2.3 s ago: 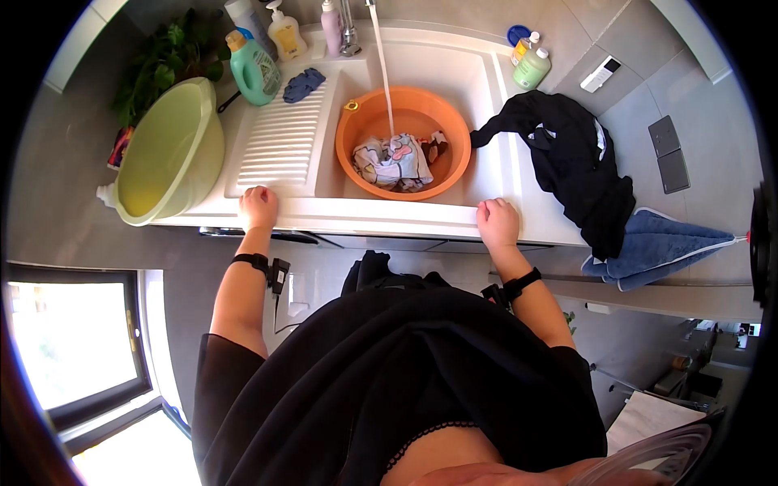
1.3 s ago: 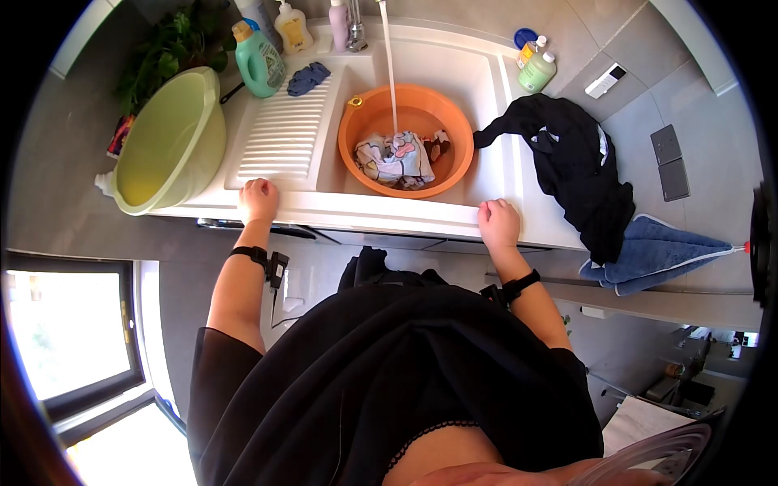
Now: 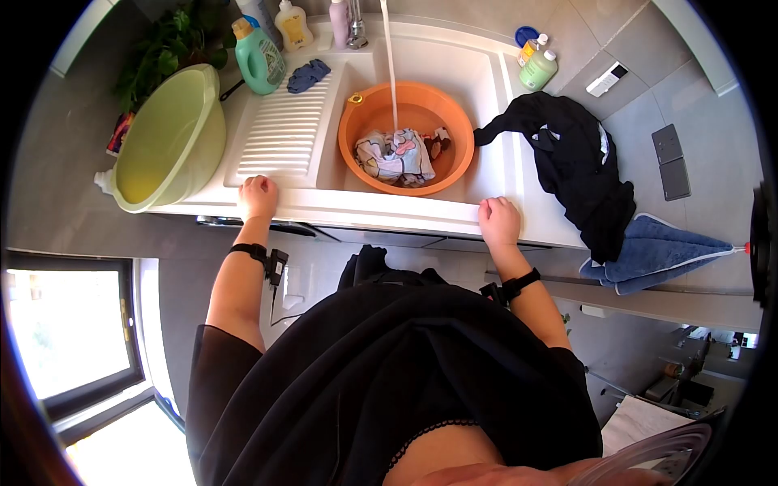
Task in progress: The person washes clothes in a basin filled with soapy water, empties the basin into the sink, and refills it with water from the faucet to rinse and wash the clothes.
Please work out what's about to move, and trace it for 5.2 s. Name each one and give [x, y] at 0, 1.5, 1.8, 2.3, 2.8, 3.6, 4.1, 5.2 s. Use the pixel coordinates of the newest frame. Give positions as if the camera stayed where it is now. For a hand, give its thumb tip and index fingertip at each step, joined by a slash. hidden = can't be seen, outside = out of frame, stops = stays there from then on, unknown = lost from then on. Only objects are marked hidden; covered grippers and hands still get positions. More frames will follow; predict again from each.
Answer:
bundle of patterned light-colored clothes: [397, 157] [397, 157] [397, 157] [397, 157] [397, 157] [397, 157] [397, 157] [411, 138]
left hand: [269, 180]/[267, 185] [269, 181]/[266, 185] [268, 180]/[265, 185] [268, 180]/[266, 185] [268, 180]/[266, 185] [359, 49]/[361, 50] [371, 35]/[374, 39] [386, 114]/[389, 88]

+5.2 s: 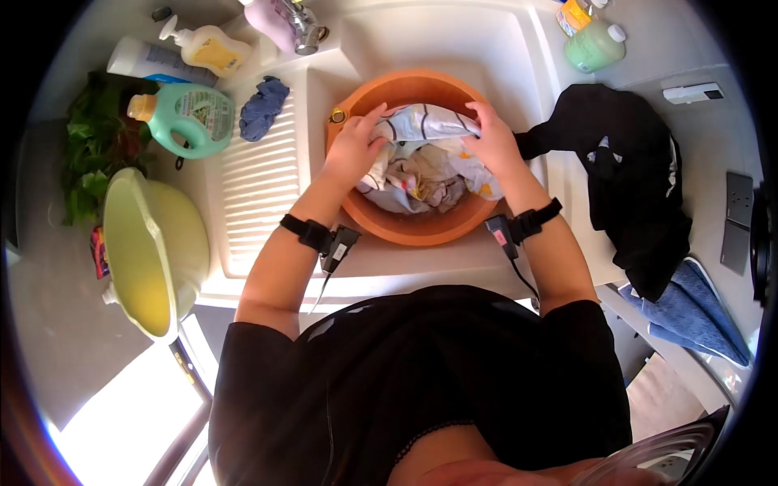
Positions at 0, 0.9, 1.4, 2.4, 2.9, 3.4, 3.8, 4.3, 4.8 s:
left hand: [384, 146]/[379, 104] [415, 139]/[397, 98] [435, 155]/[422, 121] [404, 165]/[418, 122] [446, 166]/[438, 122] [437, 147]/[432, 150] [382, 166]/[372, 138] [398, 161]/[414, 128] [437, 175]/[439, 135]
right hand: [465, 133]/[469, 107] [430, 132]/[452, 112] [437, 119]/[416, 124] [430, 161]/[436, 123] [472, 102]/[432, 106] [443, 127]/[426, 131] [445, 138]/[453, 105] [419, 169]/[428, 138] [458, 123]/[430, 131]

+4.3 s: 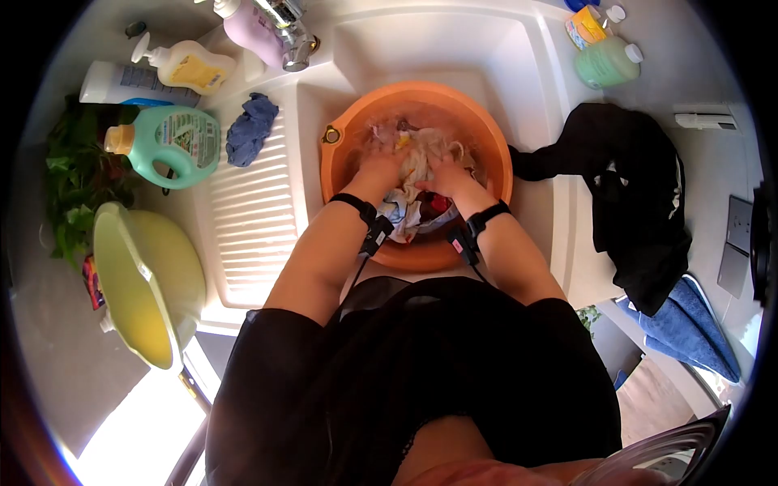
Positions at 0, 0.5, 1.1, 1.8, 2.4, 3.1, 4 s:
bundle of patterned light-colored clothes: [417, 179] [417, 183] [430, 200] [415, 175] [421, 164] [415, 184] [419, 171]
left hand: [396, 178]/[412, 143] [440, 199]/[441, 156] [450, 203]/[456, 178] [413, 194]/[400, 144] [439, 177]/[426, 129] [395, 150]/[381, 136] [401, 158]/[390, 134]
right hand: [418, 188]/[427, 153] [460, 141]/[429, 148] [462, 172]/[453, 175] [425, 175]/[424, 143] [451, 135]/[436, 123] [435, 187]/[436, 182] [434, 137]/[436, 130]

